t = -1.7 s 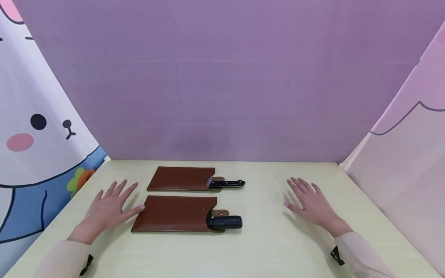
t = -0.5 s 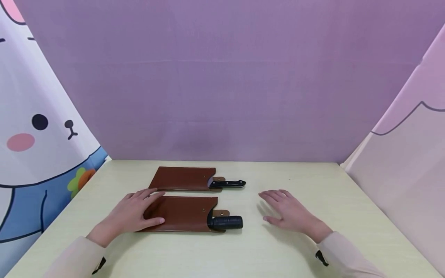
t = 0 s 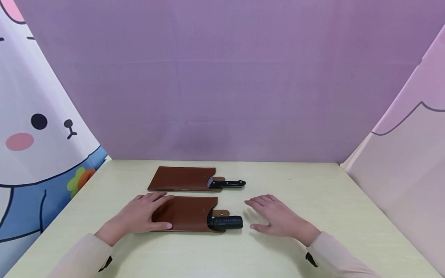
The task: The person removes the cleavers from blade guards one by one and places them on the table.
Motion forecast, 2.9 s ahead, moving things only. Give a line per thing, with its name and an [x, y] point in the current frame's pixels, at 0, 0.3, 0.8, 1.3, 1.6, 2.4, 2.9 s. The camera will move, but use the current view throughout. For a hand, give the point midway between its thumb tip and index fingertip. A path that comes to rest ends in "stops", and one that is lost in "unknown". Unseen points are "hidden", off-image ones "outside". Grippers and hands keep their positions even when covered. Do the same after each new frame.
left hand: [171, 211] [176, 213] [182, 217] stops
right hand: [246, 214] [238, 218] [225, 223] [218, 224] stops

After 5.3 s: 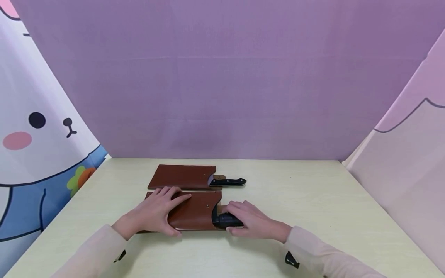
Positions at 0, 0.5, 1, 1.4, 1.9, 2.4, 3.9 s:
black-bladed cleaver: [220, 221] [221, 220] [220, 219] [220, 218] [219, 217] [220, 216] [227, 214]
right hand: [223, 223] [224, 223] [226, 224] [228, 224] [230, 225] [231, 225] [244, 223]

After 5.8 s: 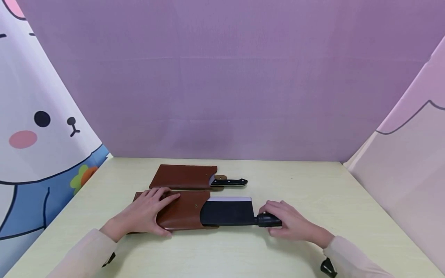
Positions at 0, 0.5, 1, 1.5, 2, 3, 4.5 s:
black-bladed cleaver: [238, 213] [240, 213] [243, 213] [247, 212] [254, 209] [267, 210] [269, 212]
right hand: [262, 224] [267, 223] [273, 223] [278, 223] [285, 221] [299, 223] [301, 223]

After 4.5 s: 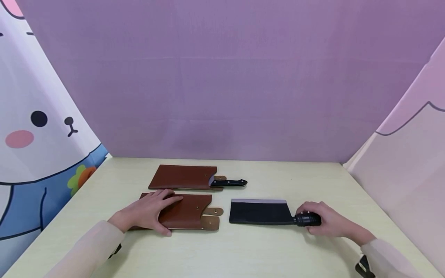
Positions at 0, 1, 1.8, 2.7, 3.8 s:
left hand: [176, 215] [176, 216] [175, 213] [179, 197] [187, 178]
right hand: [301, 224] [299, 223] [296, 215] [268, 201] [239, 184]

